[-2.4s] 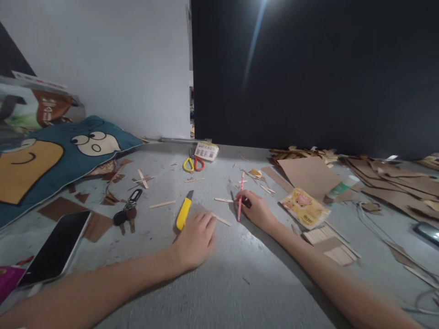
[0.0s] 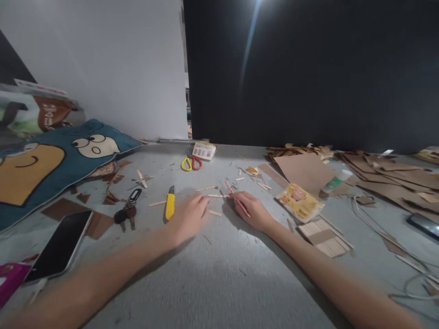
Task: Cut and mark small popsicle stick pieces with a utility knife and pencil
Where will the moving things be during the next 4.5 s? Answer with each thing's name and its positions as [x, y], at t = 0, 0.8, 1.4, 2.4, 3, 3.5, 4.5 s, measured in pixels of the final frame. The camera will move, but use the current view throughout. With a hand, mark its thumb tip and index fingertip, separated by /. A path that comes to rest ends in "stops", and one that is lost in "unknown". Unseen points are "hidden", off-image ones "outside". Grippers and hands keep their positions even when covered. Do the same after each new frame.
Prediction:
pink pencil: [238, 201] [244, 204] [247, 202] [257, 200] [245, 196] [245, 197] [242, 205]
left hand: [205, 208]/[209, 209] [208, 233]/[214, 218] [203, 220]/[213, 213] [209, 230]/[218, 218] [211, 230]/[225, 218] [209, 230]/[221, 221] [209, 231]/[221, 218]
right hand: [236, 203]/[228, 200] [239, 204]/[232, 203] [241, 199]/[235, 189] [242, 198]/[238, 200] [232, 198]/[231, 207] [230, 200]/[231, 212] [226, 208]/[230, 214]

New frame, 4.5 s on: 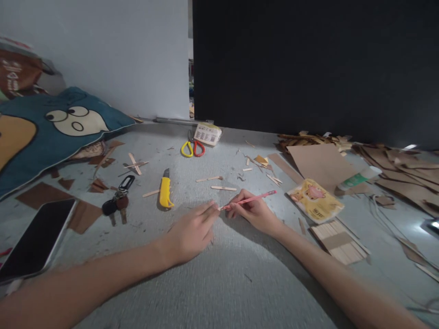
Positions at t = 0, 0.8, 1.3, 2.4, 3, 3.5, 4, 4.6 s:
pink pencil: [249, 200] [249, 200] [248, 199] [250, 199] [264, 189] [266, 191] [250, 201] [250, 201]
left hand: [208, 226]/[222, 211] [210, 227]/[221, 213] [210, 226]/[222, 213] [208, 228]/[223, 213] [210, 229]/[215, 224] [208, 224]/[216, 211] [211, 225]/[220, 211] [212, 227]/[223, 213]
right hand: [230, 203]/[233, 208] [230, 203]/[234, 207] [230, 203]/[234, 208] [231, 201]/[236, 207] [244, 186]/[248, 194] [243, 188]/[245, 196] [232, 203]/[236, 208] [232, 203]/[237, 208]

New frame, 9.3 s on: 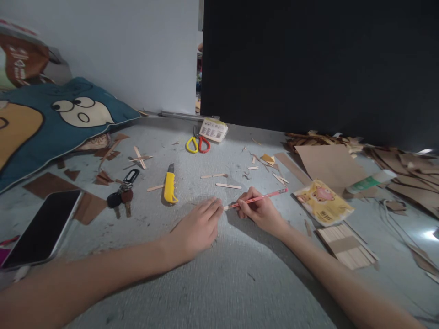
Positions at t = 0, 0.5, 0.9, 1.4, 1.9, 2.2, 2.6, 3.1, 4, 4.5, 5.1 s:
pink pencil: [257, 198] [258, 198] [257, 198] [259, 201] [258, 201] [260, 200] [258, 200] [257, 200] [260, 198] [266, 195] [277, 188]
left hand: [214, 224]/[225, 209] [214, 224]/[225, 209] [213, 224]/[224, 210] [214, 223]/[224, 210] [214, 224]/[225, 209] [214, 224]/[225, 209] [215, 224]/[225, 209] [214, 224]/[224, 210] [214, 224]/[225, 210] [215, 224]/[226, 210] [203, 207]/[219, 199]
right hand: [238, 201]/[244, 206] [238, 201]/[244, 206] [239, 202]/[244, 208] [240, 202]/[244, 207] [239, 202]/[244, 207] [240, 202]/[244, 207] [238, 202]/[242, 207] [237, 202]/[243, 207] [239, 200]/[245, 206] [244, 195]/[248, 201] [258, 182]/[265, 192]

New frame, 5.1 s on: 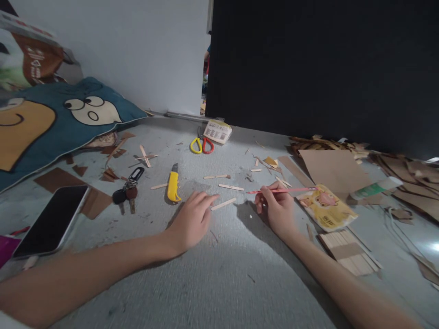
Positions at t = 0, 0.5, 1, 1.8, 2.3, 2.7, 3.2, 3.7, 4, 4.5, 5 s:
pink pencil: [280, 191] [278, 191] [276, 192] [275, 193] [272, 203] [271, 215] [264, 227] [262, 228] stops
wooden popsicle stick: [224, 204] [224, 204] [228, 213] [228, 214] [221, 214] [222, 213] stops
left hand: [206, 207]/[221, 199] [212, 210]/[214, 211] [211, 209]/[214, 212] [217, 214]/[229, 209] [218, 210]/[225, 207] [224, 226]/[231, 195] [225, 234]/[227, 197] [225, 230]/[226, 196] stops
right hand: [261, 184]/[268, 194] [257, 185]/[265, 196] [257, 186]/[263, 197] [255, 188]/[260, 198] [249, 198]/[255, 206] [246, 206]/[243, 211] [233, 218]/[237, 223] [228, 219]/[238, 225] stops

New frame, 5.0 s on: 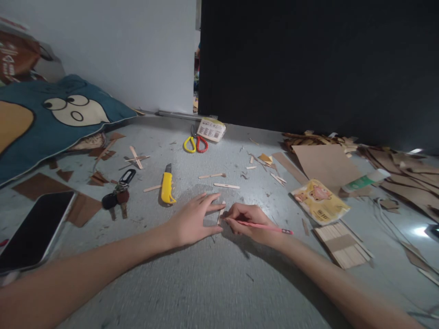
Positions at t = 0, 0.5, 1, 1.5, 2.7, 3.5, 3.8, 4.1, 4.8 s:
left hand: [222, 229]/[223, 198] [222, 230]/[222, 198] [222, 230]/[222, 198] [221, 230]/[221, 197] [222, 230]/[222, 198] [212, 213]/[226, 198] [216, 216]/[218, 219] [216, 219]/[221, 209] [226, 258]/[228, 224]
right hand: [224, 221]/[235, 225] [224, 220]/[234, 225] [225, 220]/[235, 224] [224, 221]/[234, 224] [225, 220]/[235, 225] [232, 213]/[238, 218] [234, 209]/[237, 211] [234, 212]/[230, 209] [235, 214]/[233, 213]

